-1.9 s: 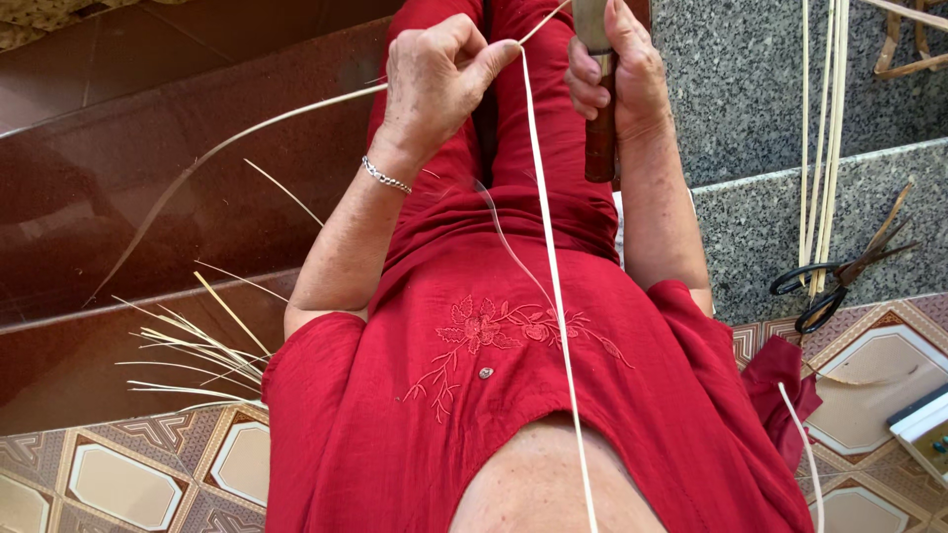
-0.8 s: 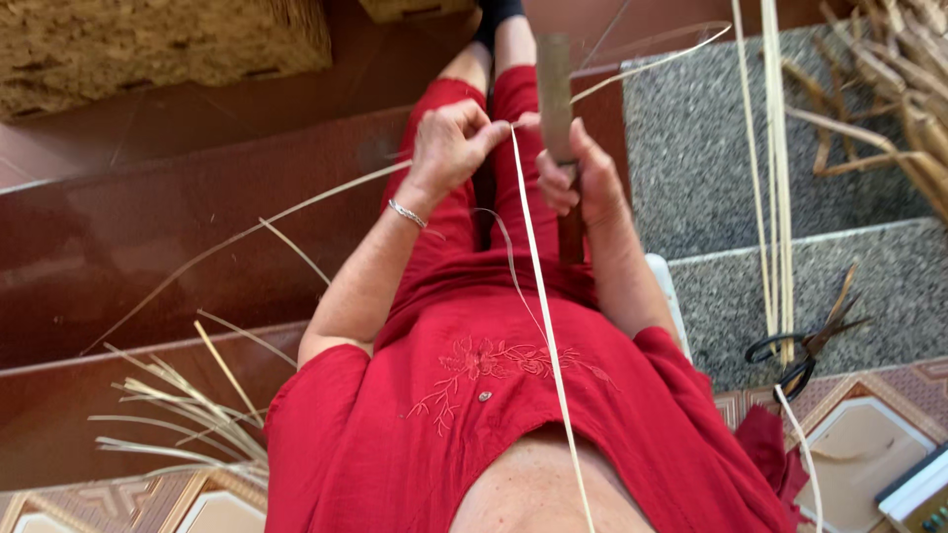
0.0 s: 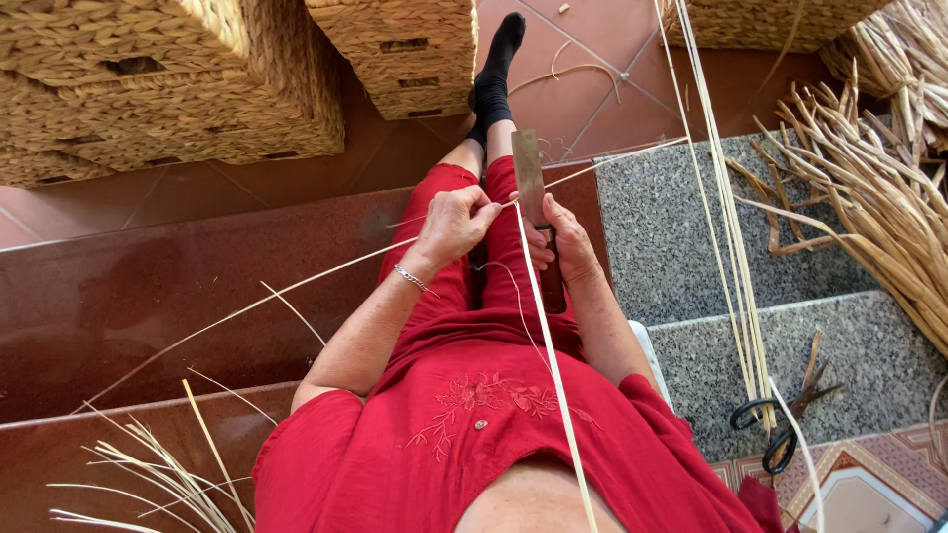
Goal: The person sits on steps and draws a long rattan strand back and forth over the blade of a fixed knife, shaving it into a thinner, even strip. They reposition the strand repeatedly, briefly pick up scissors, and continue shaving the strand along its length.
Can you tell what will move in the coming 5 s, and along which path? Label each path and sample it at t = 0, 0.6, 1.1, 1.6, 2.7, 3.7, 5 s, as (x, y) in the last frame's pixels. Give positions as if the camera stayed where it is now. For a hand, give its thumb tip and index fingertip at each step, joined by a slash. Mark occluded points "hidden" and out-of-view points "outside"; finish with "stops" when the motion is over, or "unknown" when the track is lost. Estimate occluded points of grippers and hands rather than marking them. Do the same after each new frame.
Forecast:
knife with wooden handle: (539, 222) (538, 212) (543, 207) (551, 202) (560, 185) (651, 285) (639, 201)
long thin rattan strand: (515, 203) (501, 200) (491, 198) (474, 191) (532, 171) (451, 320) (501, 193)
left hand: (498, 204)/(487, 208) (488, 201)/(478, 202) (479, 197)/(479, 197) (470, 187)/(469, 191) (526, 173)/(514, 168) (430, 302)/(425, 284) (497, 194)/(482, 189)
right hand: (552, 194)/(515, 196) (538, 176)/(521, 191) (536, 161)/(521, 176) (553, 154)/(523, 169) (597, 172)/(536, 175) (670, 309)/(595, 351) (678, 190)/(586, 147)

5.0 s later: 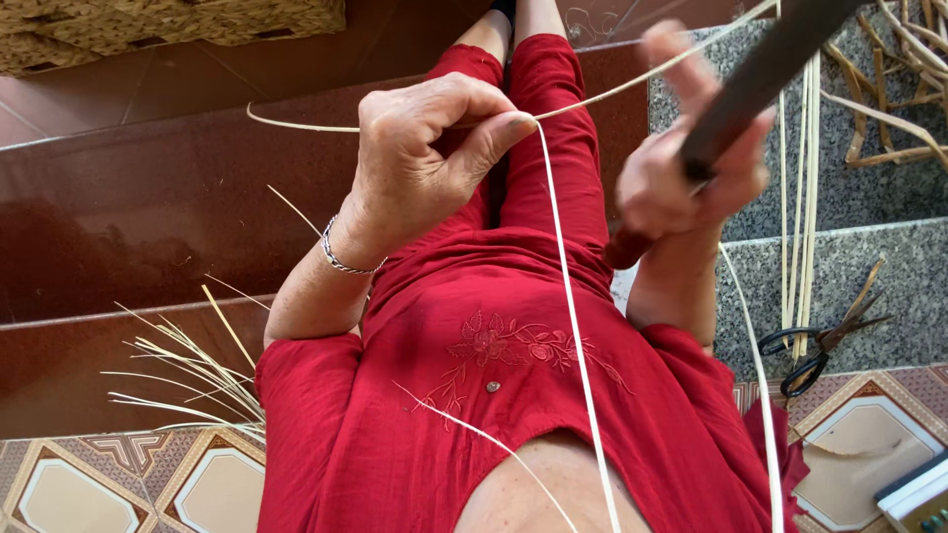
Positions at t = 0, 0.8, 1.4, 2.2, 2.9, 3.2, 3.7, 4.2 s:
knife with wooden handle: (718, 130) (621, 133) (610, 87) (604, 82) (556, 109) (541, 125) (539, 129) (687, 105)
long thin rattan strand: (535, 118) (536, 109) (539, 82) (505, 80) (495, 67) (510, 77) (501, 79) (287, 126)
left hand: (529, 120)/(510, 113) (521, 113)/(513, 105) (492, 77)/(473, 87) (488, 78)/(484, 83) (490, 62)/(489, 73) (504, 76)/(500, 92) (492, 79)/(488, 85) (410, 92)/(413, 88)
right hand: (778, 116)/(656, 50) (673, 78)/(597, 80) (646, 37)/(620, 76) (620, 4)/(603, 44) (581, 54)/(537, 80) (558, 76)/(511, 86) (564, 75)/(504, 79) (755, 52)/(719, 44)

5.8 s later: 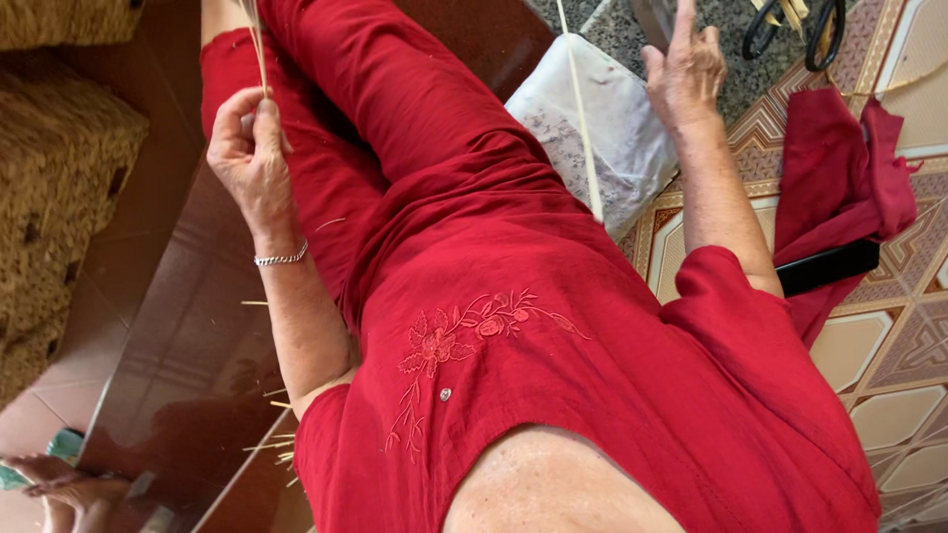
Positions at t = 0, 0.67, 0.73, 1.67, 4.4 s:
long thin rattan strand: (264, 81) (280, 84) (280, 82) (229, 94) (180, 309)
black-handled scissors: (800, 18) (771, 19) (769, 19) outside outside
left hand: (270, 101)/(268, 94) (290, 112)/(291, 107) (290, 108)/(291, 103) (240, 77)/(247, 81) (227, 232)/(211, 217)

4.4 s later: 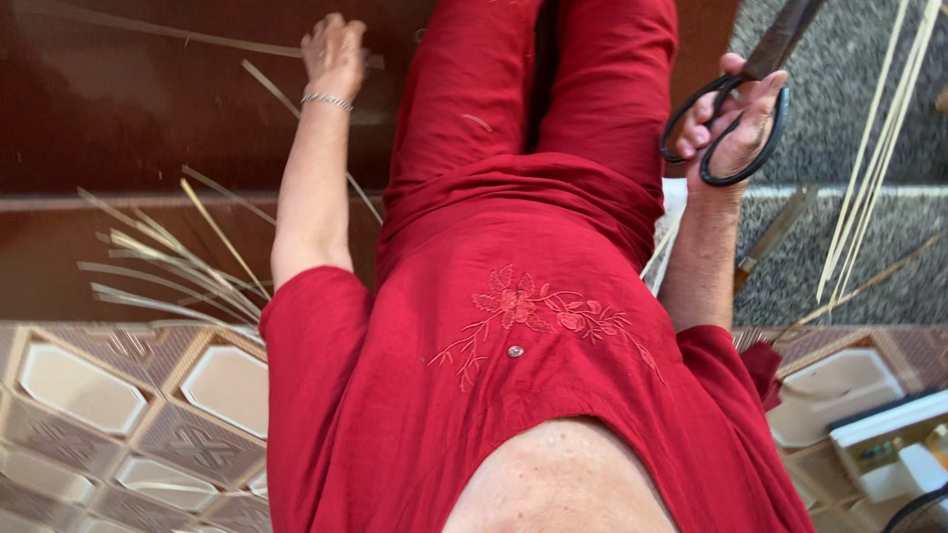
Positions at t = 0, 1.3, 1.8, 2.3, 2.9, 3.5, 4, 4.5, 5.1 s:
knife with wooden handle: (767, 244) (767, 244) (767, 244) (767, 244) (736, 265) (693, 208) (582, 171) (621, 155) (623, 138)
long thin rattan strand: (237, 44) (227, 71) stops
black-handled scissors: (752, 77) (812, 312) stops
pale rattan strip: hidden (672, 191) (638, 141) (596, 78) (571, 80) (576, 92) (557, 96) (514, 118) (483, 109)
right hand: (791, 86)/(728, 68) (706, 177)/(714, 180) unknown

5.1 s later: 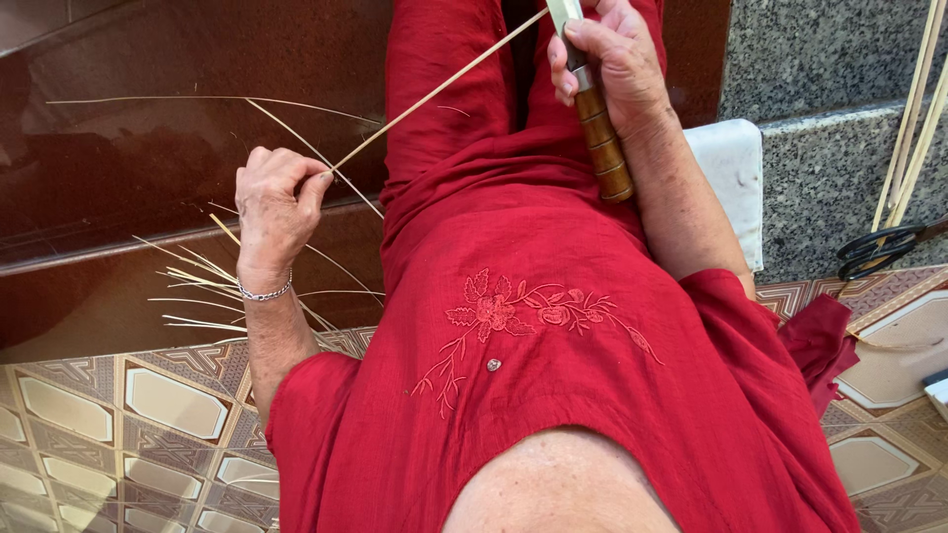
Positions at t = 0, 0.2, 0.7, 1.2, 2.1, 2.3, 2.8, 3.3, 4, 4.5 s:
knife with wooden handle: (584, 77) (566, 105) (550, 119) (652, 106) (657, 122) (629, 136) (718, 119) (704, 128) (756, 135) (800, 154)
pale rattan strip: (452, 81) (442, 87) (472, 69) (482, 76) (499, 56) (560, 12) (493, 26) (492, 41) (525, 39) (522, 39)
left hand: (328, 173)/(323, 176) (379, 165)/(363, 125) (454, 90)/(452, 88) (417, 146)/(417, 144) (438, 96)/(435, 67) (542, 19)/(544, 12) unknown
right hand: (571, 26)/outside (549, 44)/(544, 20) (513, 65)/(506, 37) (573, 28)/(569, 74) (625, 11)/(614, 47) (607, 26)/(601, 9) (660, 16)/(647, 39) (644, 22)/(633, 44) (634, 25)/(618, 61) (648, 28)/(628, 46)

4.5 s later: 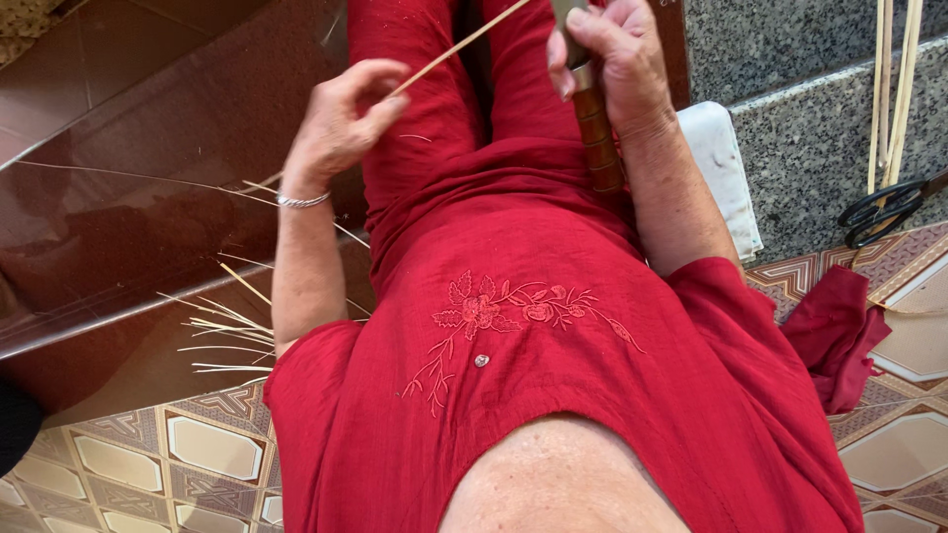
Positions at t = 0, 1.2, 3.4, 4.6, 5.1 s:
knife with wooden handle: (584, 74) (584, 90) (613, 67) (689, 53) (711, 30)
pale rattan strip: (459, 47) (541, 11) (468, 20) (413, 48) (443, 66)
left hand: (401, 96)/(402, 76) (519, 11)/(526, 19) (465, 26)/(470, 27) unknown
right hand: (575, 16)/(560, 36) (589, 37)/outside (606, 4)/(595, 11) outside outside

